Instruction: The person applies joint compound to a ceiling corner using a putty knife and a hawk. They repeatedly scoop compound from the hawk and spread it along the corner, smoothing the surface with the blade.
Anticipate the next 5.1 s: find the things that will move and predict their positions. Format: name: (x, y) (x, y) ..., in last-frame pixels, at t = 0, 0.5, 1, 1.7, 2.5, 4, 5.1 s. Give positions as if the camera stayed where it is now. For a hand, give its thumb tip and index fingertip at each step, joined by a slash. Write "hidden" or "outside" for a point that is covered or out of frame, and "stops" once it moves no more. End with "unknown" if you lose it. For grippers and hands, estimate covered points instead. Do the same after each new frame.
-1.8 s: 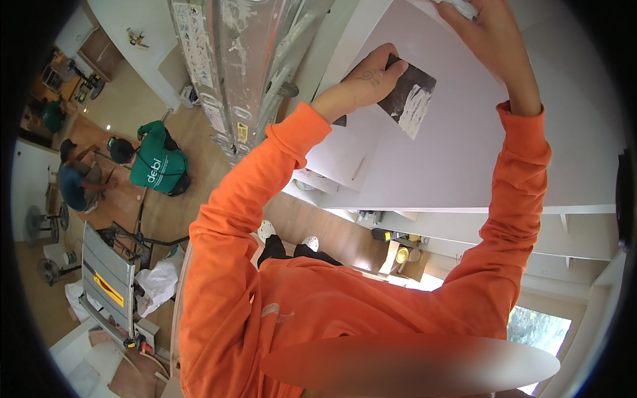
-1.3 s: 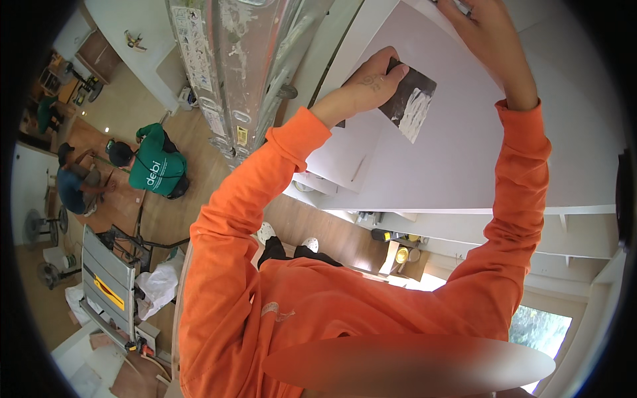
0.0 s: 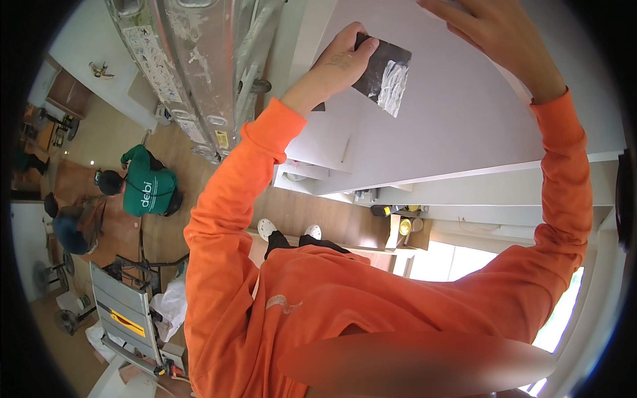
dark metal plate with white compound: (382, 75) (380, 73) (380, 74) (380, 74) (381, 75) (372, 72) (368, 69)
putty knife with wooden handle: hidden hidden hidden hidden hidden (521, 69) (520, 36)
left hand: (381, 43)/(372, 47) (379, 42)/(369, 45) (381, 42)/(370, 43) (380, 42)/(369, 43) (381, 43)/(371, 45) (367, 41)/(358, 47) (364, 40)/(356, 44)
right hand: (455, 23)/(441, 7) (477, 41)/(457, 21) (506, 63)/(480, 43) (498, 50)/(467, 30) (480, 30)/(467, 10) (531, 18)/(538, 4) (519, 25)/(510, 1)

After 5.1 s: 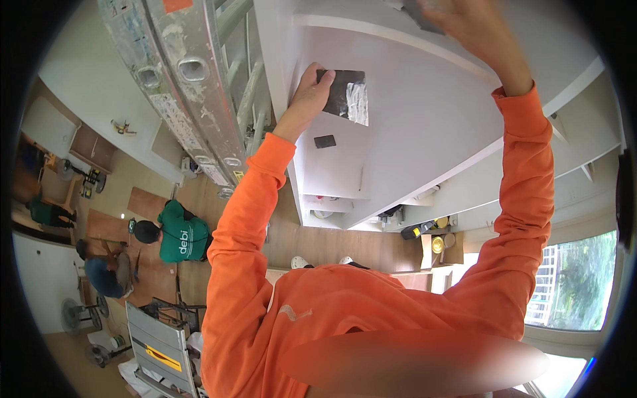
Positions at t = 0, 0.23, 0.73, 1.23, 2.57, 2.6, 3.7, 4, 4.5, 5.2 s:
putty knife with wooden handle: (426, 14) (382, 8) (364, 2) (372, 4) (384, 7) (382, 7) (381, 0) outside outside (426, 7)
right hand: (428, 4)/outside (384, 17)/(365, 5) (375, 7)/(354, 0) (377, 7)/outside (381, 9)/(359, 1) (381, 9)/(358, 1) (385, 8)/(365, 3) (387, 2)/outside outside (377, 20)/(353, 10)

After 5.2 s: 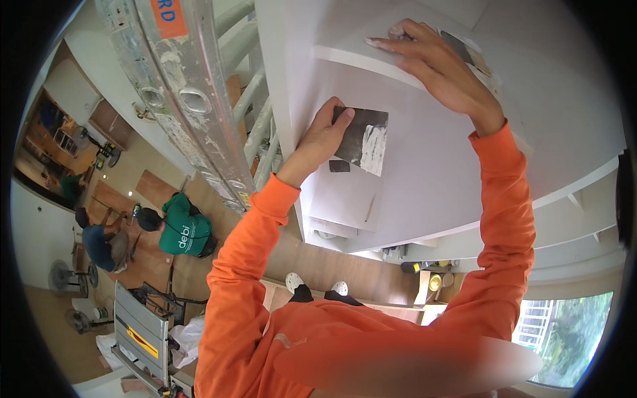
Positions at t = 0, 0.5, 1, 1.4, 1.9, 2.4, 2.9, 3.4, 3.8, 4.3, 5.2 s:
dark metal plate with white compound: (360, 138) (358, 139) (358, 137) (361, 140) (356, 137) (351, 129) (353, 130) (355, 130) (357, 129) (362, 129) (363, 129)
putty knife with wooden handle: (465, 52) (462, 52) (461, 52) (474, 30) (439, 18) (459, 18) (470, 10) (469, 2) (458, 18) (428, 48) (418, 51)
left hand: (354, 110)/(348, 117) (350, 110)/(343, 117) (351, 109)/(344, 119) (356, 110)/(349, 119) (346, 108)/(339, 115) (339, 101)/(335, 108) (341, 103)/(335, 114) (344, 103)/(337, 112) (345, 102)/(338, 111) (350, 102)/(345, 109) (351, 101)/(345, 105)
right hand: (409, 60)/(385, 44) (417, 24)/(413, 20) (447, 40)/(475, 45) (488, 16)/(485, 8) (457, 33)/(459, 30) (452, 24)/(463, 27) (482, 7)/outside (471, 7)/(464, 11) (454, 21)/outside (442, 51)/(412, 38) (416, 45)/(404, 31)

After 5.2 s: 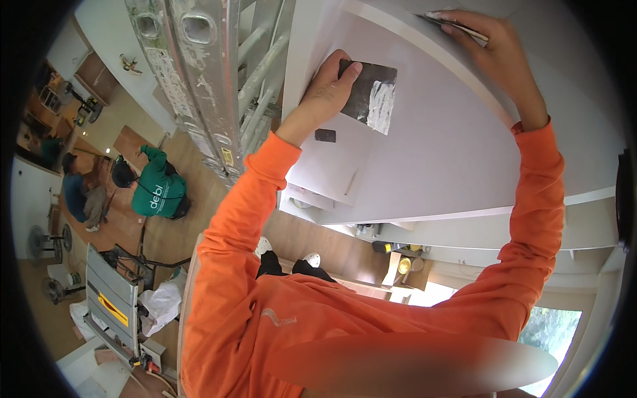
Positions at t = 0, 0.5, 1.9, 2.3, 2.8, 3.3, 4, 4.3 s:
putty knife with wooden handle: (453, 27) (455, 24) (451, 18) (454, 20) (451, 18) (447, 15) (452, 16) (452, 16)

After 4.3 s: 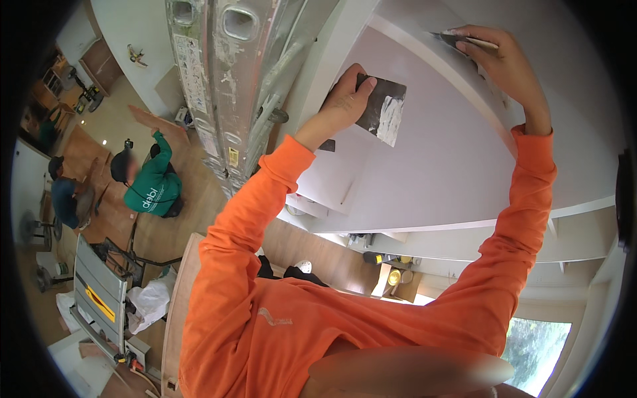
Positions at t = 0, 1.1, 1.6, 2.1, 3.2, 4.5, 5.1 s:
right hand: (457, 37)/(449, 29) (454, 36)/(447, 25) (456, 38)/(448, 27) (454, 40)/(447, 29) (451, 33)/(443, 20) (449, 29)/(439, 15) (450, 26)/(436, 11)

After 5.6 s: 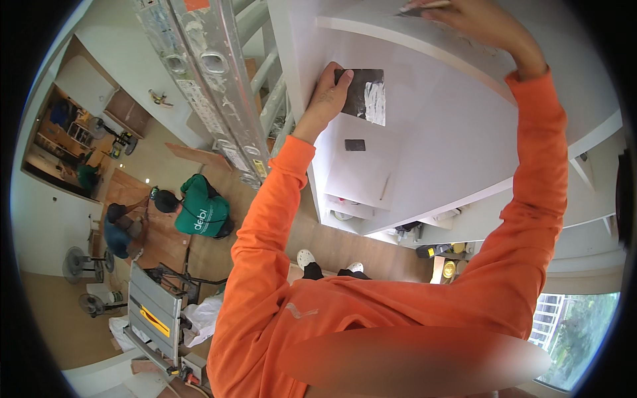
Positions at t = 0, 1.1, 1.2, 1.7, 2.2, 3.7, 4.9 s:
putty knife with wooden handle: (420, 10) (431, 23) (422, 20) (410, 17) (420, 20) (499, 76) hidden
right hand: (431, 17)/(414, 9) (427, 30)/(411, 20) (425, 29)/(411, 19) (421, 25)/(406, 14) (415, 25)/(399, 16) (503, 79)/(496, 67) (509, 30)/(503, 3)

